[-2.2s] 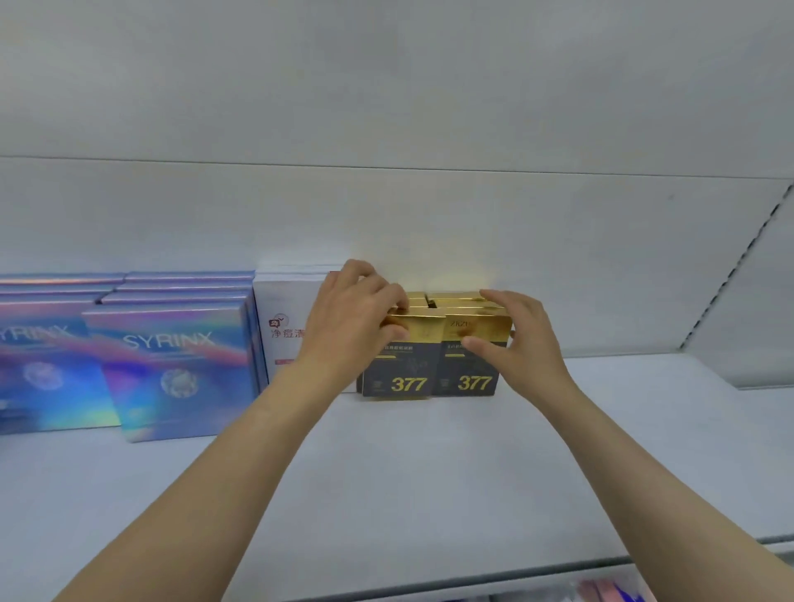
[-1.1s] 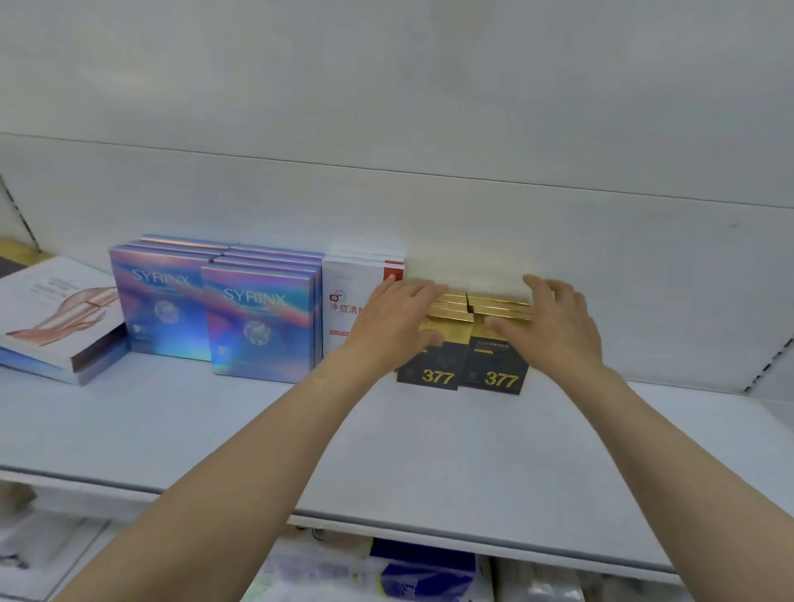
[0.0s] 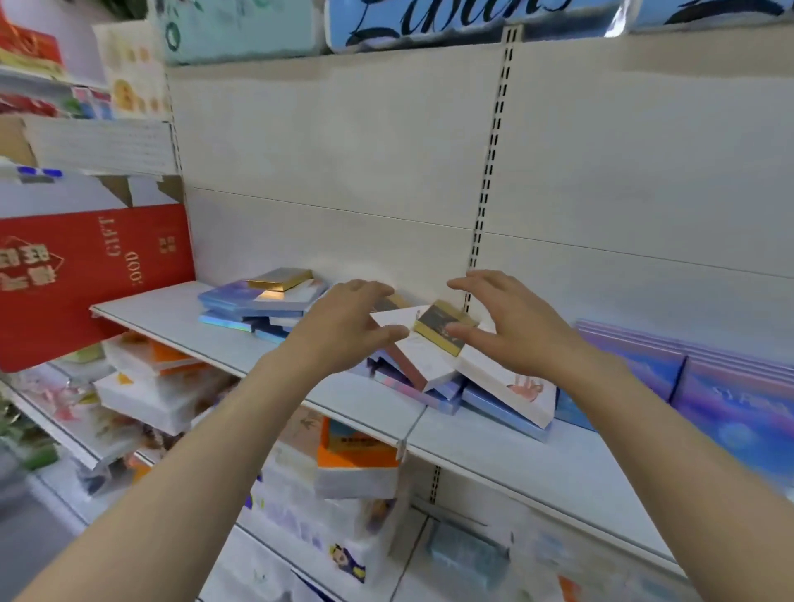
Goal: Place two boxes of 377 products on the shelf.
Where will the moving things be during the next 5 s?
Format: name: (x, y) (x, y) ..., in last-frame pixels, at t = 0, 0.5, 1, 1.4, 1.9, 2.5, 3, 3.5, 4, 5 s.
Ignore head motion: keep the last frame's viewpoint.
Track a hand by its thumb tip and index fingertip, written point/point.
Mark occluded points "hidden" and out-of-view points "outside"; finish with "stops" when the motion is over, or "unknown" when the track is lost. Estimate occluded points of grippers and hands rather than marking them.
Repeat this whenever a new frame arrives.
black and gold 377 box: (280, 278) (280, 278) (283, 276) (286, 260) (278, 268) (432, 366) (720, 486) outside outside outside
black and gold 377 box: (395, 302) (395, 302) (395, 302) (342, 292) (343, 270) (539, 363) outside outside outside outside
left hand: (404, 326)/(393, 285) (282, 274)/(276, 259) (281, 273)/(264, 274) (273, 240)/(269, 232) (259, 243)/(263, 225) (423, 323)/(421, 303) (724, 450)/(733, 425) outside outside outside
right hand: (449, 322)/(448, 279) (323, 275)/(334, 265) (325, 267)/(347, 263) (326, 284)/(340, 284) (328, 259)/(345, 267) (532, 362)/(552, 355) outside outside outside outside

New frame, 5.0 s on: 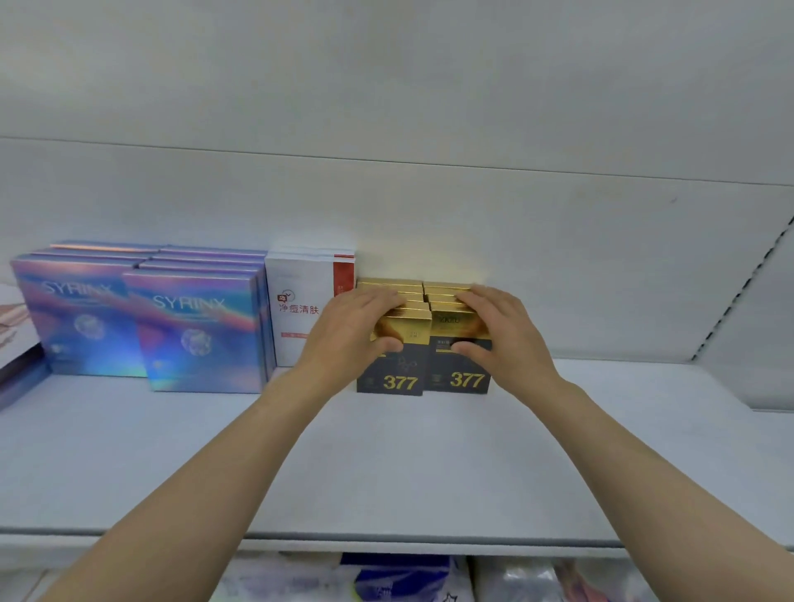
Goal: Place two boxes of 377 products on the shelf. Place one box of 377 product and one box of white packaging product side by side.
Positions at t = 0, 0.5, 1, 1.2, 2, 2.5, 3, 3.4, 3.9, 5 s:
left hand: (405, 341)/(405, 292) (404, 341)/(405, 291) (169, 282)/(166, 217) outside outside outside outside outside outside outside
right hand: (453, 341)/(462, 289) (450, 343)/(458, 289) (250, 227)/(263, 172) outside outside outside outside outside outside outside

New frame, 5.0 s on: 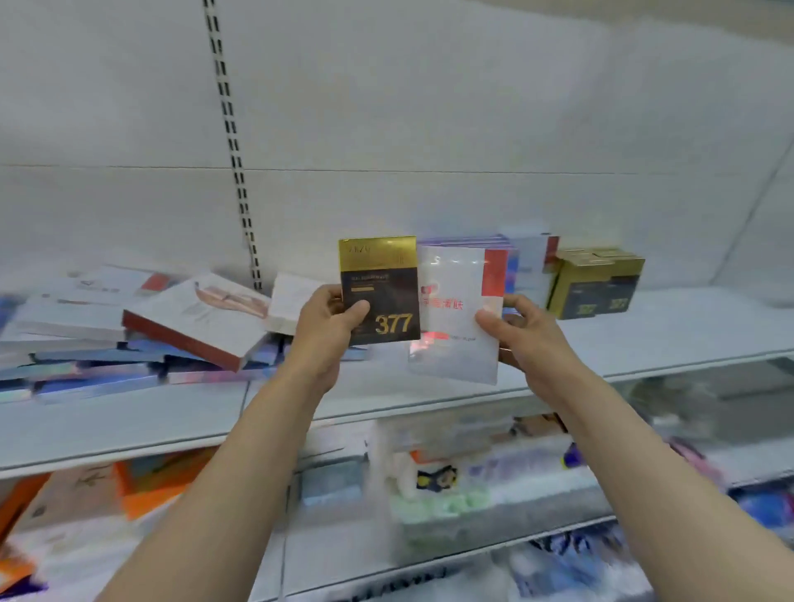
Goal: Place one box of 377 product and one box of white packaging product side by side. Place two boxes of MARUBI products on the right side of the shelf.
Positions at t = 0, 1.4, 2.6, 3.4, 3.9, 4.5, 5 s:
black and gold 377 box: (380, 289) (491, 261) (634, 285) (625, 285) stops
white box with red corner: (459, 313) (538, 280) stops
left hand: (363, 308)/(359, 298) (490, 267)/(480, 259) (603, 283)/(592, 254) (610, 270)/(591, 245) (493, 248)/(464, 206) (194, 304)/(156, 261) (114, 299)/(98, 282)
right hand: (478, 315)/(484, 305) (550, 255)/(546, 238) (646, 269)/(647, 257) (635, 258)/(632, 238) (537, 219)/(522, 189) (255, 289)/(239, 249) (152, 307)/(165, 282)

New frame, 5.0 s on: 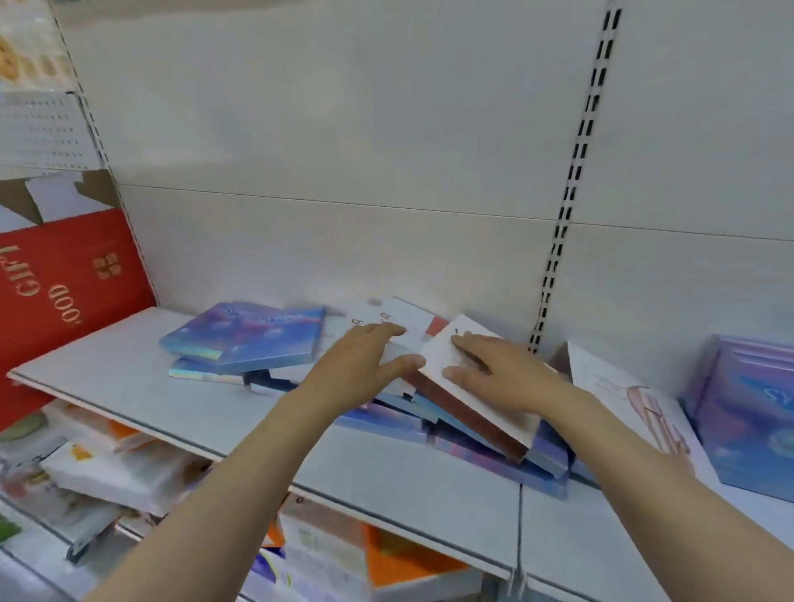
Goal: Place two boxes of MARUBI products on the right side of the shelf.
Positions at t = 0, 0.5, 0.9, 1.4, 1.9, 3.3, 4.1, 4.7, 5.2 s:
white MARUBI box with bottle picture: (478, 385) (475, 374) (483, 357) (494, 373) (490, 398) outside outside outside outside
white MARUBI box with bottle picture: (639, 416) (639, 416) (639, 416) (615, 451) (640, 505) hidden hidden hidden hidden
left hand: (424, 359)/(405, 329) (445, 371)/(437, 311) (446, 351)/(423, 314) (453, 372)/(442, 335) (444, 405)/(435, 359) outside outside outside outside
right hand: (445, 369)/(453, 337) (462, 376)/(515, 342) (513, 384)/(555, 346) (584, 454)/(643, 435) (610, 521)/(710, 566) unknown

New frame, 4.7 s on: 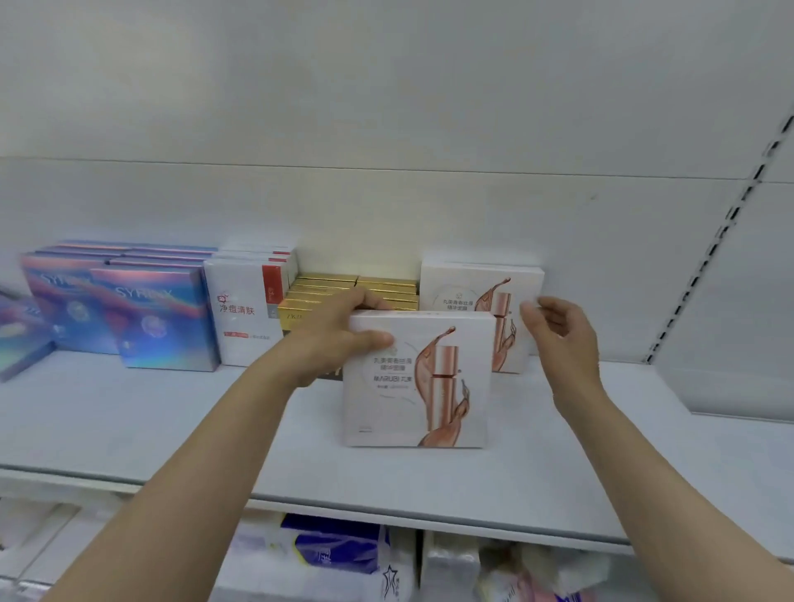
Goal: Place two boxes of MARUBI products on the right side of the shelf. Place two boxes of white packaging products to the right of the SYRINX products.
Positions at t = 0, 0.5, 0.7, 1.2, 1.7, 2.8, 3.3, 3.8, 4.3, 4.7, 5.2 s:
white MARUBI box with bottle picture: (418, 379) (507, 343) (490, 332) (479, 329) (472, 330) stops
left hand: (393, 335)/(389, 312) (409, 340)/(397, 281) (406, 338)/(396, 280) (406, 337)/(395, 280) (361, 312)/(347, 260) outside outside outside outside outside outside
right hand: (523, 308)/(536, 301) (536, 332)/(555, 309) (519, 317)/(542, 293) (491, 330)/(533, 292) (482, 261)/(515, 221) outside outside outside outside outside outside

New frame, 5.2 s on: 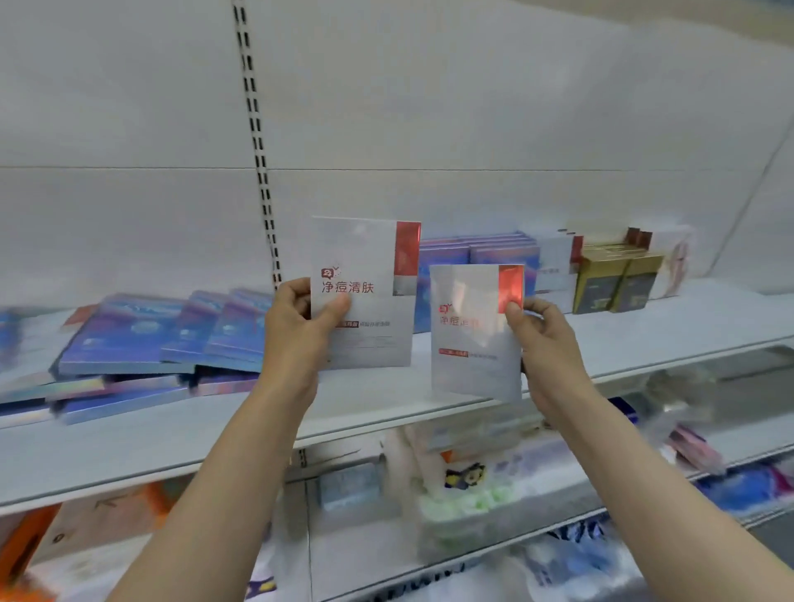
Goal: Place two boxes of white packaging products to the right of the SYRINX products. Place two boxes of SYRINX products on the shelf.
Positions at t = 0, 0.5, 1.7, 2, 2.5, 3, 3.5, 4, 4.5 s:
white box with red corner: (476, 330) (575, 303) (571, 237) (571, 237) (571, 237) (571, 237) (571, 237) (571, 237) hidden
white box with red corner: (363, 293) (472, 271) (524, 271) (566, 268) (557, 287) (549, 288) (541, 289) stops
left hand: (346, 296)/(325, 282) (461, 268)/(450, 259) (530, 266)/(516, 260) (549, 260)/(536, 238) (528, 269)/(517, 241) (530, 269)/(517, 242) (536, 268)/(518, 240) (536, 262)/(510, 233) (447, 212)/(403, 190)
right hand: (511, 298)/(513, 301) (603, 285)/(609, 281) (590, 220)/(586, 202) (598, 237)/(597, 224) (583, 256)/(580, 233) (572, 277)/(567, 232) (563, 277)/(561, 234) (566, 255)/(560, 220) (503, 195)/(484, 165)

